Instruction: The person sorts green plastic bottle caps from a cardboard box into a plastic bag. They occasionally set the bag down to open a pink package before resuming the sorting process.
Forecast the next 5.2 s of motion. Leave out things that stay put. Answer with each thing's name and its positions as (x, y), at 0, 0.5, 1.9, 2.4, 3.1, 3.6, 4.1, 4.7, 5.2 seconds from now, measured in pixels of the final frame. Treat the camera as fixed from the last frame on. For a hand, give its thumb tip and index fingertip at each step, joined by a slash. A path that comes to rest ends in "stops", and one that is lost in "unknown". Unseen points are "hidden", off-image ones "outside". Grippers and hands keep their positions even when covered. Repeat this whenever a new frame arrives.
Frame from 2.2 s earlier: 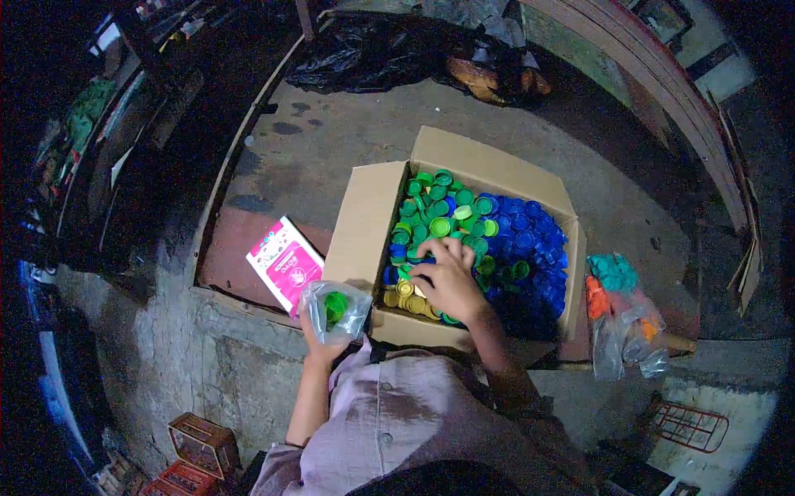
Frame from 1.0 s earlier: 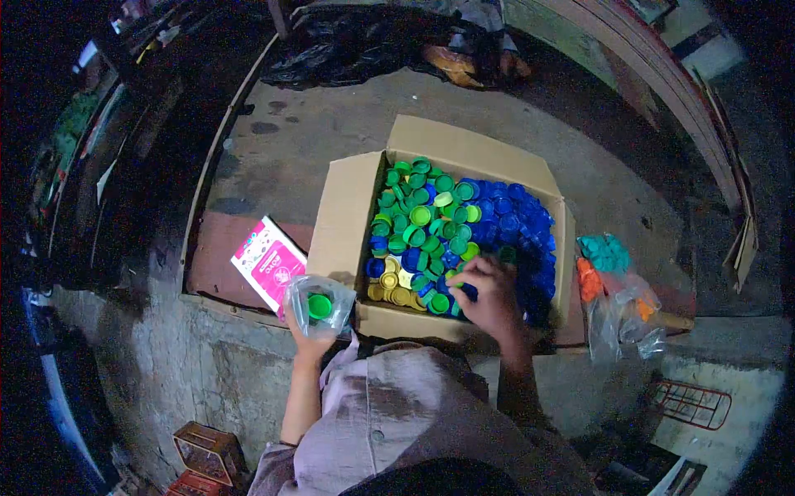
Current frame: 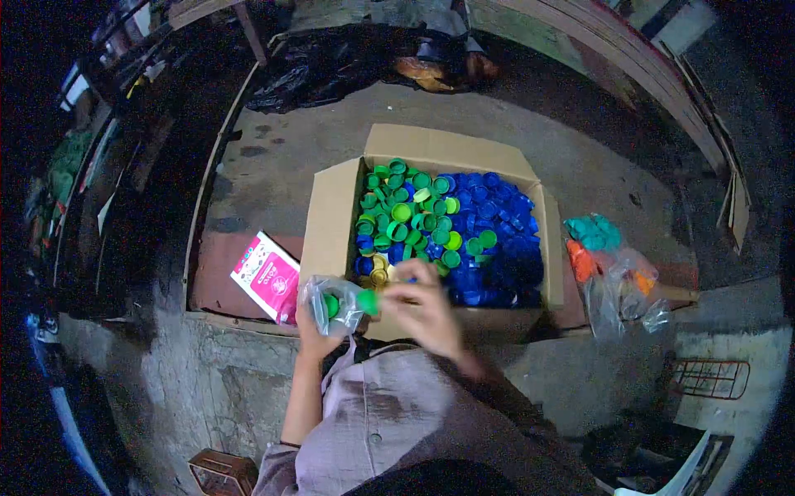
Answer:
clear plastic bag of green caps: (337, 306) (331, 307) (326, 307) (326, 306) (328, 306) (330, 308) (332, 307) (325, 305) (292, 310)
teal green bottle cap: hidden hidden hidden hidden hidden (422, 218) (428, 243) (320, 306) hidden
left hand: (348, 315)/(317, 283) (348, 314)/(314, 284) (346, 314)/(305, 285) (347, 312)/(307, 284) (346, 314)/(306, 284) (347, 312)/(307, 285) (350, 313)/(310, 285) (343, 316)/(299, 283) (272, 310)/(273, 289)
right hand: (381, 310)/(383, 302) (452, 297)/(448, 284) (354, 305)/(359, 297) (437, 273)/(446, 261) (442, 264)/(447, 252) (423, 229)/(427, 213) (427, 263)/(435, 234) (343, 302)/(345, 279) (306, 299)/(302, 272)

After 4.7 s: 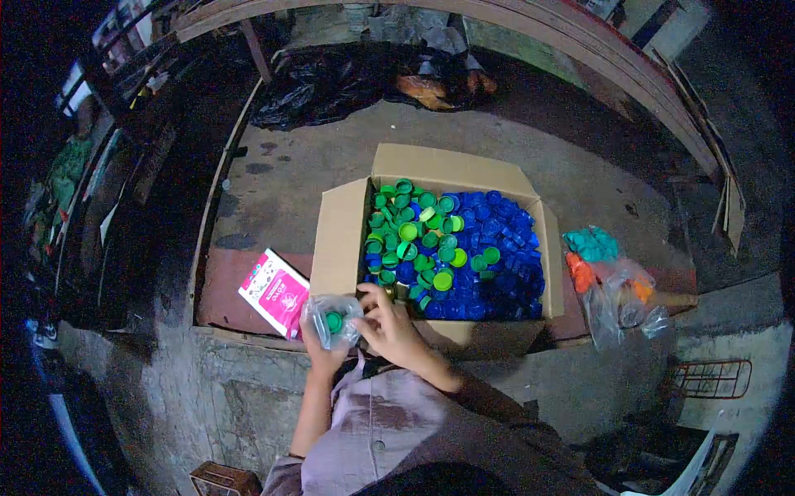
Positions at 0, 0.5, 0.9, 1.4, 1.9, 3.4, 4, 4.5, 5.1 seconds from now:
clear plastic bag of green caps: (334, 321) (304, 326) (294, 333) (359, 299) (486, 149) (656, 219) (623, 248) stops
left hand: (354, 332)/(312, 300) (288, 327)/(288, 306) (280, 320)/(275, 308) (329, 278)/(320, 236) (504, 222)/(493, 118) (572, 258)/(566, 213) (521, 273)/(510, 234) (312, 328)/(290, 317) (288, 318)/(285, 309)
right hand: (356, 318)/(358, 296) (322, 316)/(318, 290) (326, 340)/(314, 310) (400, 290)/(397, 287) (586, 134)/(589, 136) (691, 214)/(691, 212) (653, 286)/(659, 285) (642, 279)/(658, 273) (322, 341)/(304, 330)

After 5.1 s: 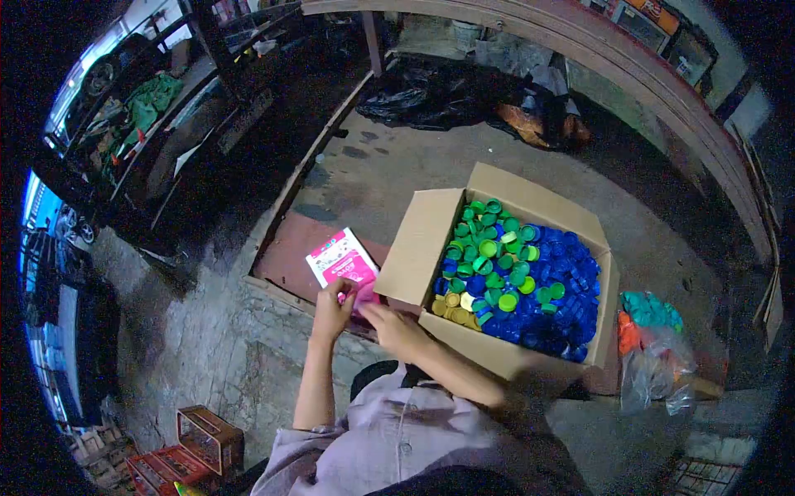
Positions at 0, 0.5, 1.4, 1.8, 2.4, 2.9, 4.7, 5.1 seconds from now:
clear plastic bag: hidden hidden hidden hidden (464, 282) (562, 318) (365, 343) (380, 343)
pink and white package: (345, 267) (345, 267) (343, 275) (342, 277) (351, 287) stops
left hand: (352, 295)/(352, 286) (358, 301)/(355, 293) (317, 291)/(347, 283) (320, 283)/(344, 272) (364, 310)/(327, 287) (460, 319)/(458, 288) (350, 361)/(339, 328) (354, 323)/(366, 301)
right hand: (379, 325)/(365, 309) (361, 291)/(349, 288) (351, 299)/(355, 299) (349, 297)/(350, 294) (536, 225)/(532, 218) (651, 291)/(642, 286) (384, 333)/(379, 325) (401, 315)/(384, 303)

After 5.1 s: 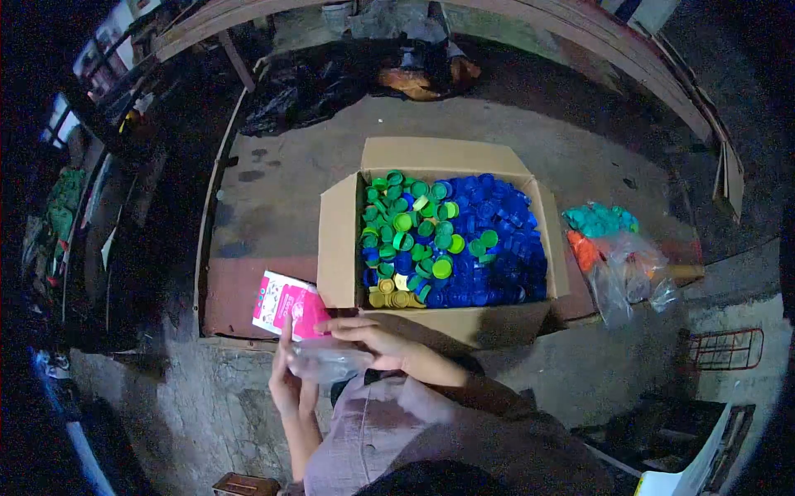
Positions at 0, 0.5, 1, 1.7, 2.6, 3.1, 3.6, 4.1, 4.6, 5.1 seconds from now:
clear plastic bag: (328, 361) (362, 321) (385, 318) (414, 328) (412, 315) (413, 308) (420, 302) (378, 342) (406, 315) (389, 304)
green bottle cap: (486, 259) (486, 259) (486, 259) hidden (393, 327) hidden hidden hidden hidden hidden
green bottle cap: (488, 238) (488, 238) (488, 238) (488, 238) (452, 269) (425, 291) (414, 309) hidden hidden hidden
left hand: (294, 353)/(300, 325) (340, 333)/(328, 302) (384, 350)/(344, 302) (424, 353)/(399, 301) (420, 337)/(400, 292) (425, 329)/(402, 280) (427, 325)/(409, 279) (393, 354)/(343, 314) (420, 329)/(398, 281) (398, 318)/(372, 279)
right hand: (335, 326)/(317, 320) (410, 299)/(404, 291) (409, 345)/(411, 332) (478, 279)/(479, 261) (475, 266)/(478, 252) (449, 295)/(450, 287) (449, 296)/(442, 288) (478, 259)/(479, 248) (416, 320)/(418, 316) (446, 277)/(441, 265)

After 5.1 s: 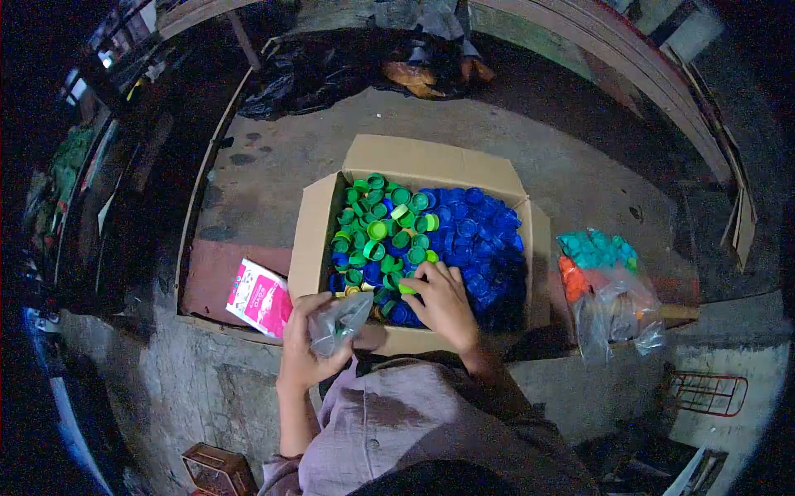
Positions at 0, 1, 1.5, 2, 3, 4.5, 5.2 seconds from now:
clear plastic bag: (339, 322) (342, 323) (341, 357) (349, 339) (366, 330) (329, 328) (332, 335)
lime green bottle cap: (407, 288) (353, 325) (334, 359) hidden hidden hidden hidden
lime green bottle cap: (430, 257) (430, 257) (430, 257) (427, 259) (399, 305) (322, 333) hidden
green bottle cap: hidden hidden hidden hidden hidden (399, 308) (336, 336)
left hand: (347, 337)/(323, 296) (320, 340)/(317, 327) (308, 367)/(321, 342) (320, 358)/(328, 325) (341, 348)/(348, 307) (306, 355)/(306, 308) (314, 357)/(315, 309)
right hand: (411, 296)/(407, 283) (363, 327)/(354, 311) (360, 358)/(339, 338) (422, 275)/(422, 269) (414, 317)/(416, 307) (389, 312)/(396, 294) (358, 335)/(351, 317)

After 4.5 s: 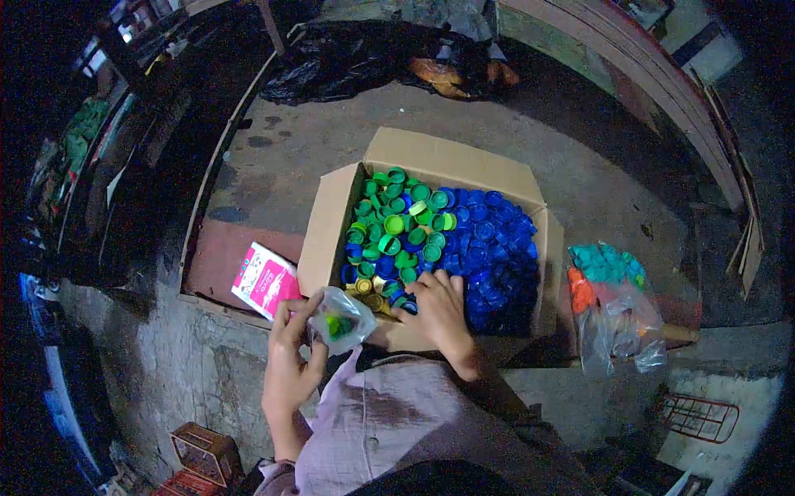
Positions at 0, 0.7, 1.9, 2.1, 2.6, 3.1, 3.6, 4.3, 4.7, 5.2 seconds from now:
green bottle cap: (410, 305) (347, 329) hidden hidden hidden hidden hidden hidden hidden hidden
pale lime bottle cap: (447, 222) (447, 222) (447, 222) (447, 222) (442, 223) (453, 218) (353, 321) hidden hidden hidden
green bottle cap: hidden hidden hidden hidden hidden hidden hidden hidden (405, 264) (351, 320)
left hand: (314, 345)/(319, 297) (323, 348)/(328, 299) (314, 352)/(316, 304) (316, 350)/(318, 303) (325, 346)/(327, 295) (335, 341)/(337, 290) stops
right hand: (400, 308)/(409, 290) (370, 329)/(364, 310) (367, 278)/(368, 275) (369, 280)/(372, 276) (433, 236)/(438, 230) (449, 227)/(460, 221) (418, 271)/(422, 264) (389, 300)/(398, 296) (404, 272)/(407, 253) (358, 333)/(362, 300)

